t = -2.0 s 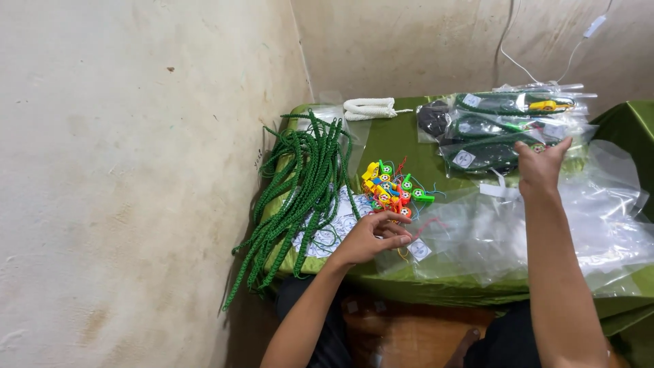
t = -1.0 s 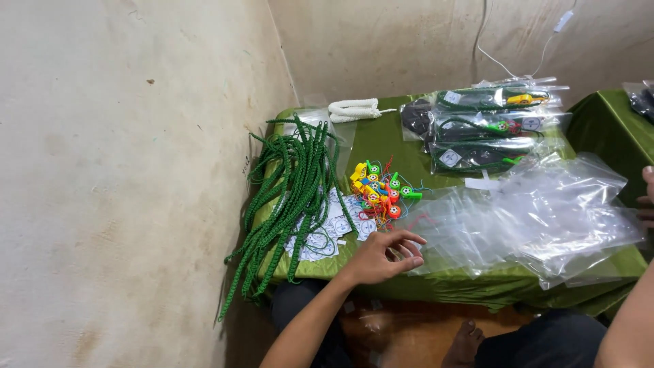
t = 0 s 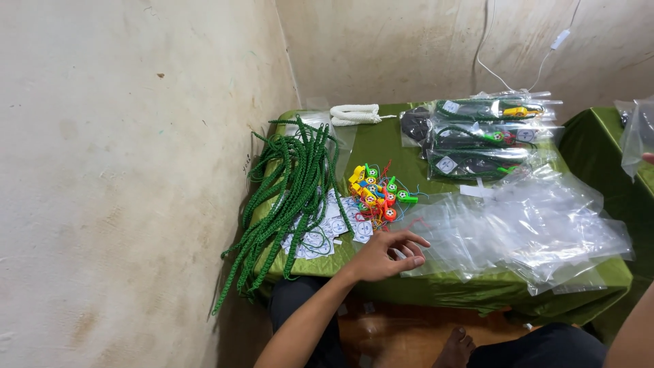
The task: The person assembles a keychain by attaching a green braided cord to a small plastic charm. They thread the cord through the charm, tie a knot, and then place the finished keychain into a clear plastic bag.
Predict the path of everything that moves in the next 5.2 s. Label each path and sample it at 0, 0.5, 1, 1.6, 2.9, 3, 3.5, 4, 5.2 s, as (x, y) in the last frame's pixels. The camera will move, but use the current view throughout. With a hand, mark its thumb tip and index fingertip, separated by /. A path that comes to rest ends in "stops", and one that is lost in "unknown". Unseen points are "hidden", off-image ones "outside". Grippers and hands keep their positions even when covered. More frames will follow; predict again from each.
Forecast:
empty clear plastic bag with label: (638, 138) (497, 163) (535, 196) (535, 196) (576, 234) (578, 234) (575, 224) (574, 222) (531, 227)
left hand: (423, 261)/(427, 245) (423, 247)/(404, 195) (425, 243)/(420, 223) (428, 247)/(420, 215) (457, 291)/(460, 247) (457, 290)/(461, 248) (459, 287)/(455, 244) stops
right hand: (652, 179)/(637, 149) (567, 199)/(503, 158) (494, 220)/(503, 187) (517, 221)/(523, 213) (612, 224)/(615, 206) (610, 222)/(616, 209) (619, 196)/(632, 185) (609, 206)/(625, 199) (497, 208)/(494, 195)

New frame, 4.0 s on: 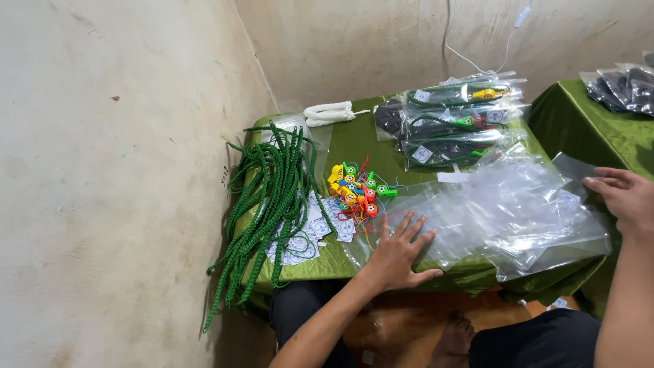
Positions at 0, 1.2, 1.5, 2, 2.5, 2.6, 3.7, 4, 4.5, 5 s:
empty clear plastic bag with label: (550, 197) (505, 208) (505, 208) (493, 205) (480, 150) (476, 154) (471, 198) stops
green braided cord: (312, 179) (312, 179) (312, 179) (312, 179) (312, 179) (312, 179) (310, 170) (314, 169) (348, 145) (363, 142)
left hand: (442, 275)/(435, 232) (440, 274)/(434, 232) (441, 274)/(434, 232) (441, 274)/(434, 231) (420, 240)/(395, 196) (416, 236)/(389, 194) (328, 207)/(319, 202) (341, 200)/(336, 190) (341, 204)/(329, 195) (335, 205)/(316, 189)
right hand: (582, 179)/(597, 170) (470, 194)/(467, 180) (464, 212)/(464, 188) (447, 212)/(444, 207) (474, 162)/(480, 158) (468, 166)/(475, 162) (399, 206)/(403, 190) (364, 190)/(353, 192) (361, 160)/(354, 153) (432, 169)/(419, 144)

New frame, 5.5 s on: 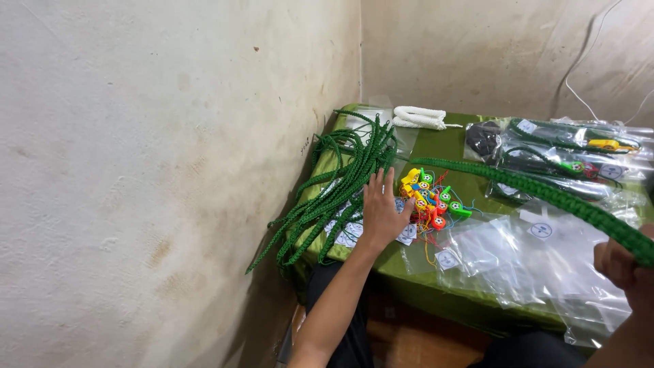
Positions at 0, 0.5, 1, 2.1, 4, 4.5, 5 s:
green braided cord: (516, 181) (514, 211) (504, 154) (452, 144) (456, 242) (458, 248) (461, 255)
bundle of green braided cords: (338, 188) (338, 188) (352, 175) (370, 165) (348, 181) stops
left hand: (414, 198)/(391, 167) (396, 164)/(398, 157) (402, 94)/(412, 92) outside/(440, 3) (402, 140)/(395, 147) (392, 162)/(395, 135) (397, 164)/(382, 161)
right hand: (633, 270)/(629, 279) (646, 291)/(635, 298) (602, 223)/(599, 191) (525, 225)/(522, 212) (580, 228)/(632, 218) (517, 245)/(533, 214) (497, 269)/(509, 231)

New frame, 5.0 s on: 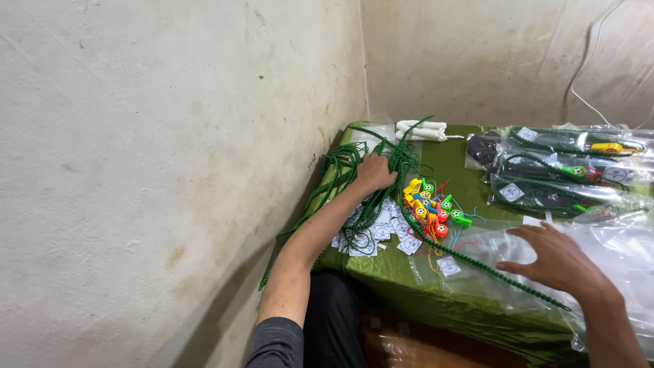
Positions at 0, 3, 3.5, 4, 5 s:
green braided cord: (465, 260) hidden hidden (480, 57) (449, 185)
left hand: (397, 173)/(384, 171) (377, 129)/(362, 131) (406, 150)/(395, 134) (437, 157)/(467, 163) (437, 209)/(454, 210)

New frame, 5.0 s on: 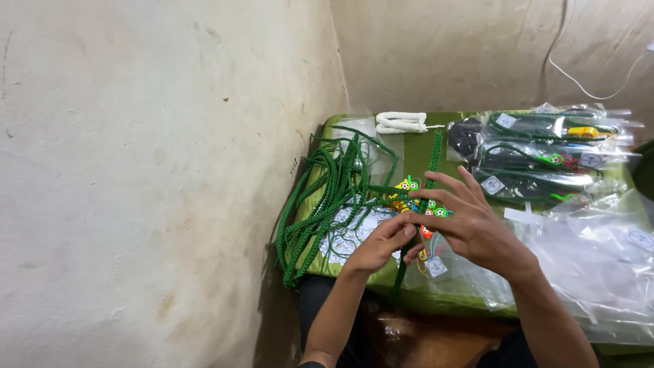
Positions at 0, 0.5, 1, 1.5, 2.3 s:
green braided cord: (424, 204) (391, 201) (381, 203) (373, 197) (373, 196)
left hand: (413, 230)/(431, 227) (401, 215)/(399, 207) (334, 192)/(343, 187) (337, 186)/(341, 183) (340, 186)/(344, 183)
right hand: (444, 222)/(405, 218) (410, 235)/(399, 223) (483, 241)/(472, 228) (537, 209)/(539, 217) (569, 206)/(572, 213)

